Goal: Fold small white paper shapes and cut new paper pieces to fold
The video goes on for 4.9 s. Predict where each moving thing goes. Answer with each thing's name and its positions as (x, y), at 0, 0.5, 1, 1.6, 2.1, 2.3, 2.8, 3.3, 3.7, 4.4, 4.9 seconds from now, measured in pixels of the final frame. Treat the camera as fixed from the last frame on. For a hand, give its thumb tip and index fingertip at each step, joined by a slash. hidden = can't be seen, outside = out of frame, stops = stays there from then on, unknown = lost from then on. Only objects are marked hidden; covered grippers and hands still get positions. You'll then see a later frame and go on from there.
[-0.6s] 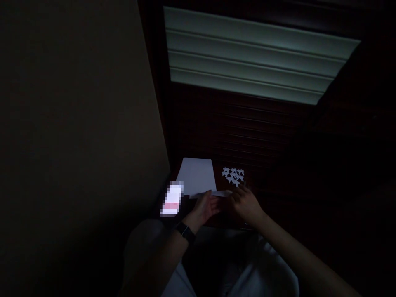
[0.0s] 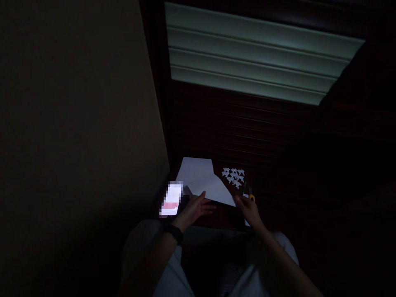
folded white paper sheet: (212, 189) (212, 195) (212, 197) (212, 198) (216, 205) (216, 204) (216, 212) (218, 215) (220, 213) (220, 220) (220, 215)
left hand: (205, 193)/(208, 196) (202, 195)/(205, 199) (204, 198)/(206, 202) (205, 198)/(206, 203) (210, 204)/(212, 210) (207, 201)/(208, 206) (204, 200)/(204, 205) (205, 207)/(206, 207) (205, 206)/(206, 207) (201, 207)/(206, 203) (201, 200)/(203, 196)
right hand: (238, 198)/(235, 198) (226, 211)/(225, 211) (226, 213)/(228, 217) (226, 222)/(229, 225) (225, 198)/(221, 198) (222, 202)/(222, 200) (224, 207)/(222, 205) (224, 210)/(222, 206) (226, 209)/(222, 206) stops

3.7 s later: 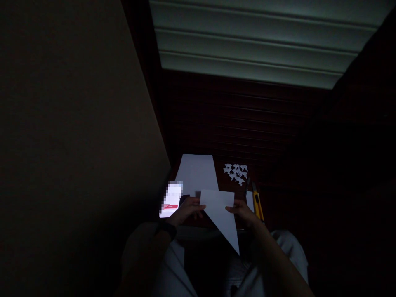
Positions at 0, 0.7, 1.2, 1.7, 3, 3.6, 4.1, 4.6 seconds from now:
folded white paper sheet: (222, 214) (223, 220) (223, 215) (221, 204) (221, 211) (219, 212) (217, 213) (219, 197)
left hand: (206, 207)/(208, 207) (202, 207)/(207, 203) (202, 201)/(204, 195) (212, 196)/(215, 198) (224, 204)/(224, 204) (222, 202)/(222, 201) (221, 205)/(221, 203) (218, 197)/(218, 198)
right hand: (228, 209)/(225, 205) (230, 209)/(226, 207) (230, 207)/(227, 204) (233, 204)/(230, 198) (235, 198)/(230, 197) (229, 198)/(225, 197) (228, 196)/(224, 197) (226, 194)/(223, 191)

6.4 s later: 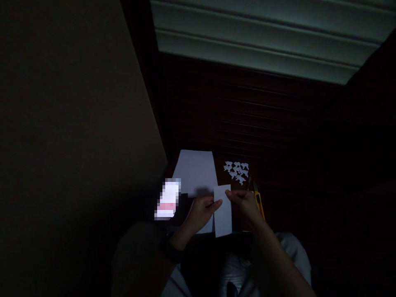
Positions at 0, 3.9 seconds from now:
folded white paper sheet: (219, 214) (224, 234)
left hand: (222, 201)/(222, 208) (227, 211)/(222, 219)

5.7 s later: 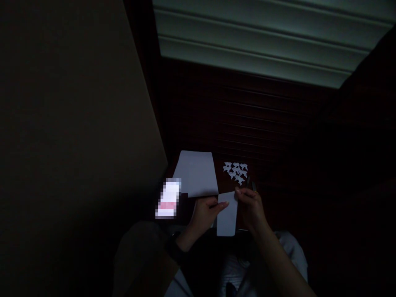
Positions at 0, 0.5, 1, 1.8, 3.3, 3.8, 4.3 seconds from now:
folded white paper sheet: (225, 215) (224, 203) (224, 206) (221, 212) (229, 221) (229, 226) (227, 227)
right hand: (237, 192)/(238, 194) (234, 202)/(234, 201) (235, 202)/(231, 200) (234, 200)/(232, 201) (238, 211)/(237, 205) unknown

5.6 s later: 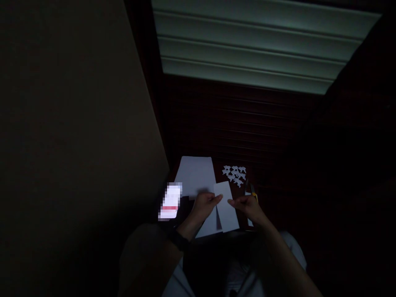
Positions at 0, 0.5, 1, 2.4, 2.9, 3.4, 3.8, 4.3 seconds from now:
folded white paper sheet: (220, 212) (219, 213) (220, 211) (227, 222) (230, 221) (231, 218) (229, 218) (221, 212)
right hand: (232, 202)/(233, 208) (232, 207)/(230, 211) (231, 205)/(232, 211) (238, 209)/(236, 216) unknown

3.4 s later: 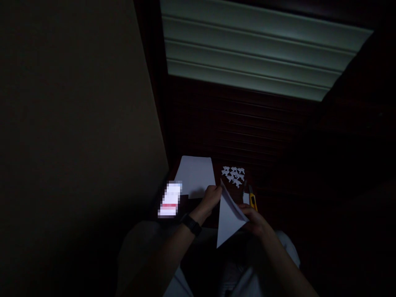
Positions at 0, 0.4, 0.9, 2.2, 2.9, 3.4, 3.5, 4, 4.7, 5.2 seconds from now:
folded white paper sheet: (230, 216) (228, 217) (220, 211) (215, 210) (214, 211) (213, 211) (213, 211) (213, 209) (214, 210) (216, 219)
left hand: (224, 188)/(228, 194) (220, 184)/(224, 191) (223, 194)/(221, 199) (217, 198)/(217, 198) (217, 197)/(216, 200) unknown
right hand: (237, 212)/(237, 210) (237, 209)/(237, 210) (234, 204)/(232, 211) (227, 209)/(229, 216) (227, 213)/(235, 220) (225, 215)/(230, 221) (225, 216)/(229, 222) (226, 215)/(226, 215) (231, 203)/(229, 208) (224, 206)/(227, 212)

